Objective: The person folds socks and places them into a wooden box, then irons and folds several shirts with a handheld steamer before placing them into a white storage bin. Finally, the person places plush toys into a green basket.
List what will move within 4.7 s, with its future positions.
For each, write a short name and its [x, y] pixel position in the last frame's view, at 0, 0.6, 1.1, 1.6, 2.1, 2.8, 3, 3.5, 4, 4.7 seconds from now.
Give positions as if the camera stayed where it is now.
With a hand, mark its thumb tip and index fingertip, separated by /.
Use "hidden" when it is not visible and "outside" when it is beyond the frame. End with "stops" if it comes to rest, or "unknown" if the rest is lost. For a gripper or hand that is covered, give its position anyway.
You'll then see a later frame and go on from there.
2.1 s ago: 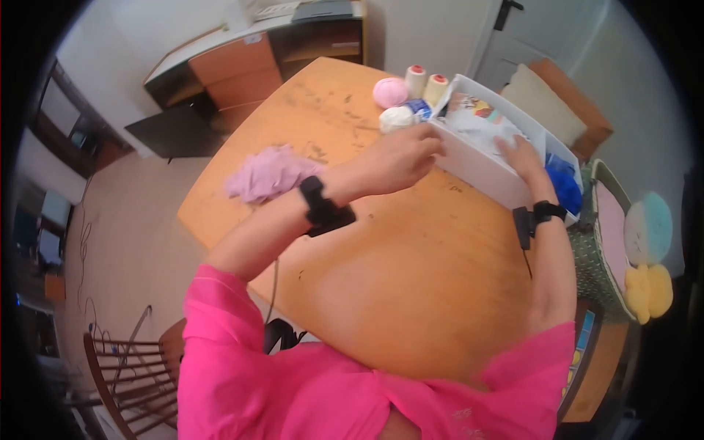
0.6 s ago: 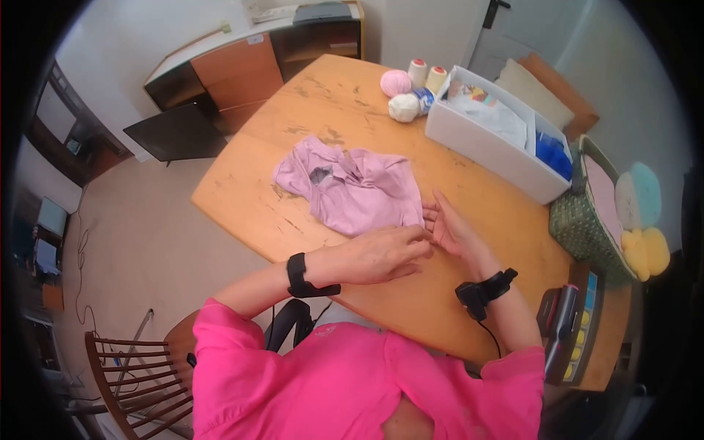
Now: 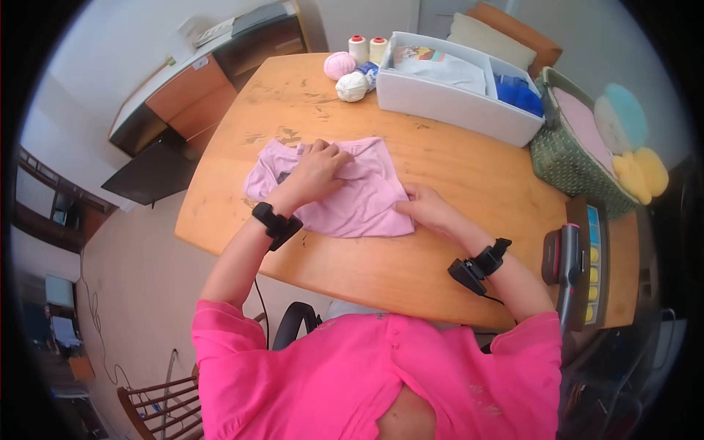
pink sleeveless shirt with ice cream print: [347, 192] [392, 176] [416, 164] [408, 88] [457, 101] [404, 195] [389, 203] [386, 199] [401, 224] [394, 220]
left hand: [339, 180]/[347, 162] [353, 191]/[349, 176] [302, 144]/[294, 134] [255, 49]/[250, 42] [264, 48]/[267, 37] [310, 242]/[307, 229] [291, 245]/[292, 233] [290, 242]/[288, 243] [321, 184]/[312, 184] [315, 121]/[317, 123]
right hand: [395, 205]/[390, 200] [458, 131]/[453, 135] [491, 118]/[499, 115] [571, 48]/[574, 47] [636, 61]/[628, 59] [376, 71]/[375, 60] [427, 155]/[427, 134] [467, 236]/[474, 219] [493, 215]/[501, 205] [490, 189]/[491, 186]

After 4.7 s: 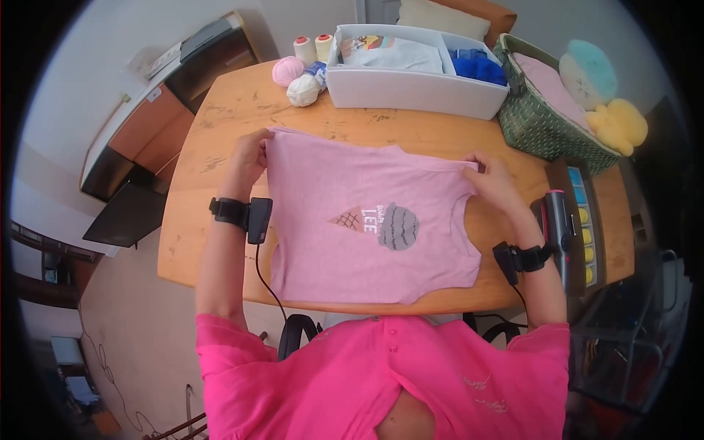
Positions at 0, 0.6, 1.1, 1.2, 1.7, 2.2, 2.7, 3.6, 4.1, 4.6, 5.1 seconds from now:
gray and pink handheld steamer: [556, 228] [556, 228] [556, 228] [556, 228] [556, 228] [556, 227] [556, 233] [335, 264] [454, 240] [396, 201] [381, 184]
left hand: [269, 134]/[272, 136] [277, 127]/[283, 119] [274, 128]/[276, 116] [279, 129]/[275, 118] [323, 278]/[322, 227] [306, 275]/[292, 243] [279, 269]/[259, 246] [316, 298]/[311, 281] [315, 297]/[311, 281] [328, 270]/[323, 248] [338, 262]/[327, 233]
right hand: [463, 170]/[463, 167] [398, 149]/[406, 146] [407, 130]/[411, 125] [405, 136]/[413, 125] [435, 265]/[449, 223] [556, 247]/[579, 230] [551, 252]/[550, 259] [356, 305]/[371, 292] [457, 275]/[462, 275] [408, 249]/[413, 246] [386, 220]/[395, 223]

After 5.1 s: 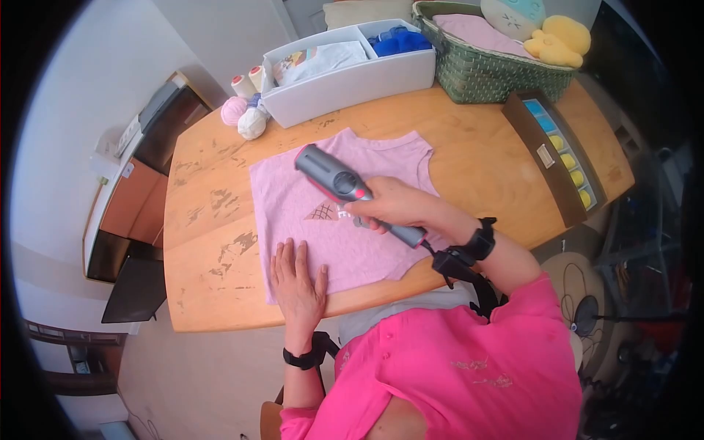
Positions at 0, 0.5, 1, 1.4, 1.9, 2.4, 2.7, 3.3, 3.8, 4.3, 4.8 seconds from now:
gray and pink handheld steamer: [339, 181] [423, 149] [359, 159] [313, 174] [354, 148] [331, 154] [354, 145] [364, 161] [405, 165] [458, 163] [519, 143]
left hand: [321, 266]/[302, 242] [320, 267]/[301, 242] [321, 267]/[300, 244] [320, 268]/[298, 245] [317, 267]/[301, 245] [266, 166]/[263, 157] [258, 164]/[255, 162] [253, 153]/[248, 155] [256, 162]/[253, 160] stops
right hand: [347, 211]/[360, 212] [428, 174]/[439, 182] [369, 189]/[384, 197] [321, 196]/[338, 203] [359, 168]/[372, 173] [338, 174]/[353, 182] [361, 168]/[375, 177] [373, 189]/[388, 195] [411, 195]/[422, 201] [460, 190]/[465, 198] [513, 160]/[515, 172]

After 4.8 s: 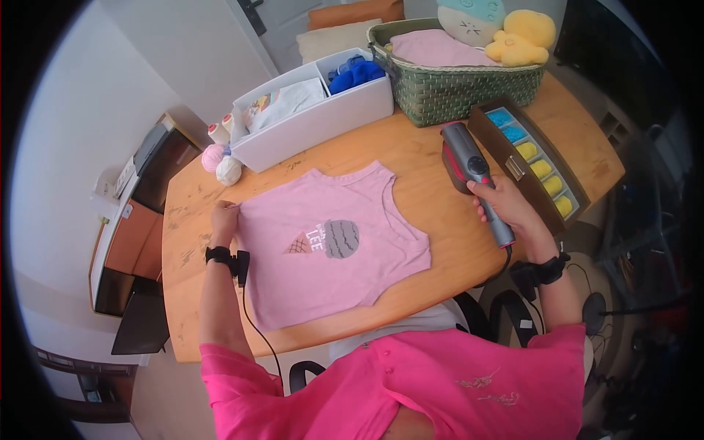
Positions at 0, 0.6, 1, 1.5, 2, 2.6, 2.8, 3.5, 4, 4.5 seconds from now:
pink sleeveless shirt with ice cream print: [321, 242] [321, 242] [322, 240] [320, 240] [313, 242] [264, 184] [259, 163] [265, 123] [321, 139] [304, 237]
left hand: [235, 207]/[234, 206] [235, 207]/[230, 206] [396, 257]/[400, 237] [406, 253]/[407, 239] [319, 250]/[339, 231] [171, 255]/[166, 239] [151, 204]/[144, 212] [71, 138]/[96, 96] [150, 203]/[166, 156] [233, 276]/[234, 271]
right hand: [469, 183]/[475, 194] [436, 170]/[446, 153] [386, 180]/[372, 161] [383, 176]/[376, 170] [353, 162]/[355, 163] [274, 37]/[273, 48] outside/[278, 8] outside outside [214, 182]/[216, 180]

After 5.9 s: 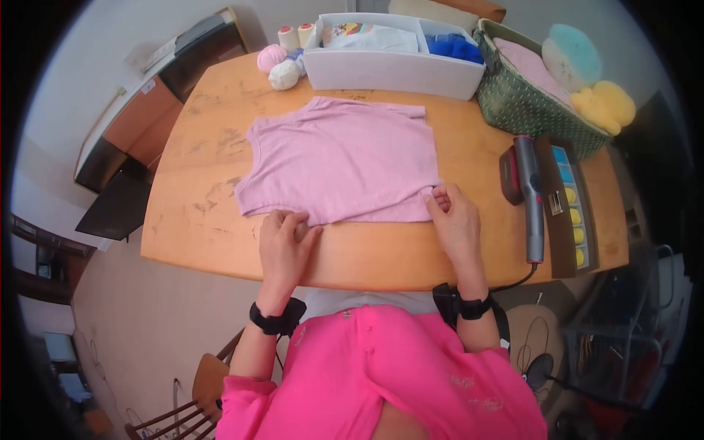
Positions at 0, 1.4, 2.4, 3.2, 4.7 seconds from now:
pink sleeveless shirt with ice cream print: [341, 162] [354, 198] [362, 200] [368, 185] [368, 181]
left hand: [313, 229]/[302, 220] [314, 267]/[313, 258] [327, 121]/[311, 128] [327, 97]/[323, 95] [332, 99]/[332, 84]
right hand: [429, 198]/[437, 194] [447, 272]/[446, 264] [431, 145]/[444, 144] [438, 109]/[436, 117] [444, 122]/[444, 106]

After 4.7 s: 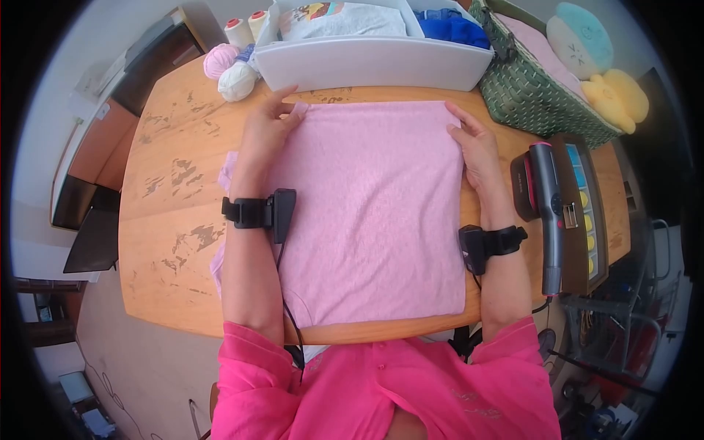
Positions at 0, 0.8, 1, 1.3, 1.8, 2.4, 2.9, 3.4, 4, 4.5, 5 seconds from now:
pink sleeveless shirt with ice cream print: [357, 209] [356, 209] [355, 215] [355, 215] [355, 215] [355, 215] [358, 213] [362, 213] [363, 214] [355, 211] [344, 206]
left hand: [300, 110]/[297, 89] [299, 128]/[301, 104] [306, 128]/[301, 100] [380, 186]/[387, 138] [391, 214]/[394, 142] unknown
right hand: [447, 126]/[445, 105] [444, 129]/[445, 117] [450, 137]/[444, 134] [450, 168]/[439, 169] [444, 182]/[437, 177] [443, 188]/[445, 182] [448, 178]/[454, 180] [447, 187]/[455, 196] [456, 189]/[460, 182] [458, 162]/[455, 153] [441, 141]/[434, 143]

